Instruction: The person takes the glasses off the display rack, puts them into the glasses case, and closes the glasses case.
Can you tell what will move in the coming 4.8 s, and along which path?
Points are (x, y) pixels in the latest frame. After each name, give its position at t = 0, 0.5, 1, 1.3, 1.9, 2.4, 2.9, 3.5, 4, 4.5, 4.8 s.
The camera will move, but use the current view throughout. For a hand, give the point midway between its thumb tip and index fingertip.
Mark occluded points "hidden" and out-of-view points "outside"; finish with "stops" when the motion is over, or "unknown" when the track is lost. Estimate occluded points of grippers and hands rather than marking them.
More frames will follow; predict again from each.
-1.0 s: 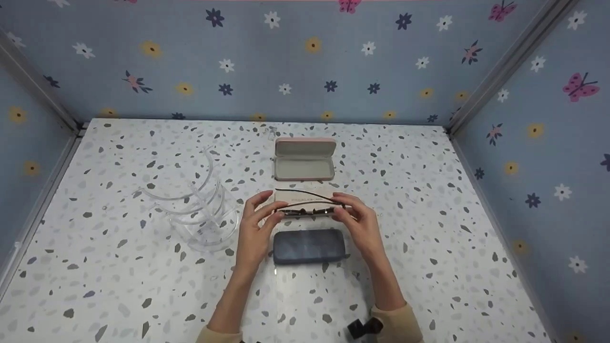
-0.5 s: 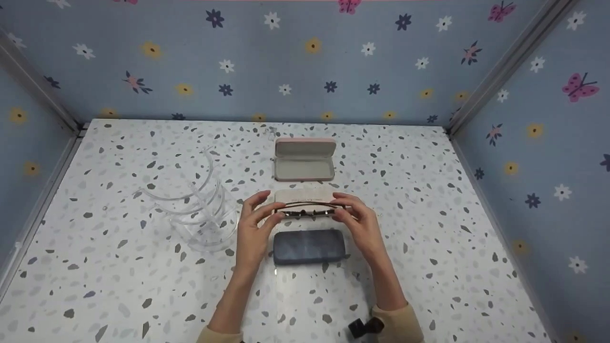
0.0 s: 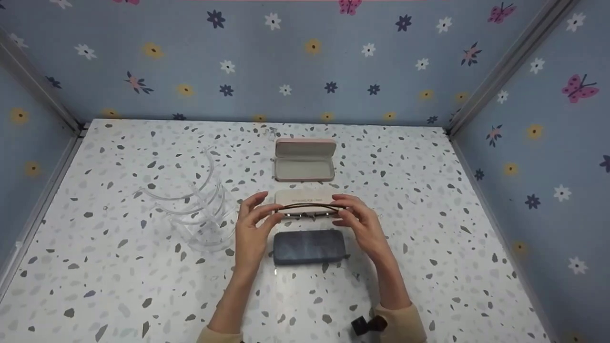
dark sunglasses: (309, 212) (309, 216) (308, 212) (308, 206) (309, 188) (308, 176) (306, 168) stops
left hand: (276, 206) (274, 204) (272, 200) (272, 193) (272, 174) (273, 163) (273, 156) (274, 153) (275, 155) (274, 155) (271, 150)
right hand: (328, 202) (329, 204) (327, 199) (328, 193) (329, 176) (325, 167) (323, 158) (322, 157) (320, 159) (321, 157) (324, 154)

